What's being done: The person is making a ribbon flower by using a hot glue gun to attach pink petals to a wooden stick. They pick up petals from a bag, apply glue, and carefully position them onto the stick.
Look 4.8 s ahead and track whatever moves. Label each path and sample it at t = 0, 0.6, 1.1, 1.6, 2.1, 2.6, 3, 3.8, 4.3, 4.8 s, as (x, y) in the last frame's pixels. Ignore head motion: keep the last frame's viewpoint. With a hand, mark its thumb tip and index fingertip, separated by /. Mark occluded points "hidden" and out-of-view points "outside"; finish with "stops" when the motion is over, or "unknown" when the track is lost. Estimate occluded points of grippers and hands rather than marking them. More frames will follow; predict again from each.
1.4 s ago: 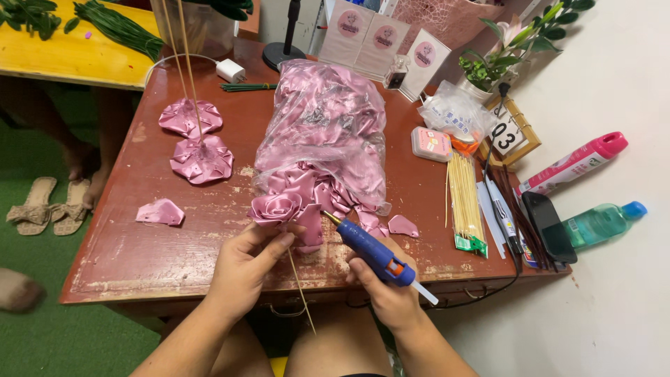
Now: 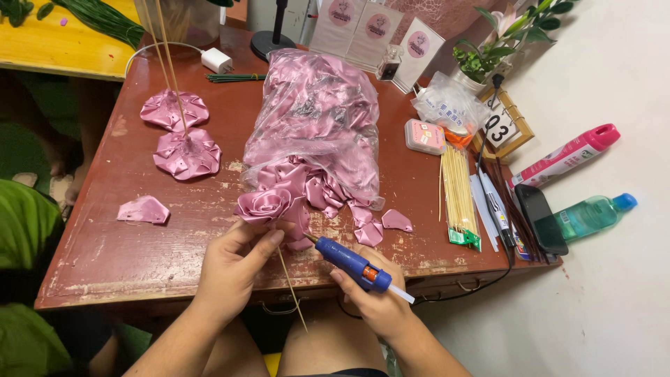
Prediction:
blue hot glue gun: (352, 264) (446, 201) (440, 212) stops
pink ribbon rose on wooden stick: (264, 206) (267, 207) (272, 198) (367, 216) (440, 249) (389, 272) (374, 256) (293, 190) (282, 202) (279, 202)
pink satin petal: (296, 219) (300, 222) (312, 214) (323, 225) (340, 240) (355, 251) hidden hidden hidden hidden
left hand: (278, 236)/(288, 226) (281, 238)/(290, 226) (290, 232)/(301, 218) (328, 258)/(339, 221) (324, 265)/(327, 204) (343, 281)/(361, 234) (338, 290)/(356, 232) (291, 220)/(291, 193) (278, 215)/(272, 181) (277, 219)/(266, 182)
right hand: (334, 272)/(336, 266) (434, 198)/(432, 212) (403, 240)/(409, 224) (341, 263)/(340, 253) (414, 219)/(383, 218) (371, 243)/(373, 235) (366, 239)/(366, 228) (328, 267)/(327, 263) (304, 276)/(308, 278) (304, 277)/(308, 281)

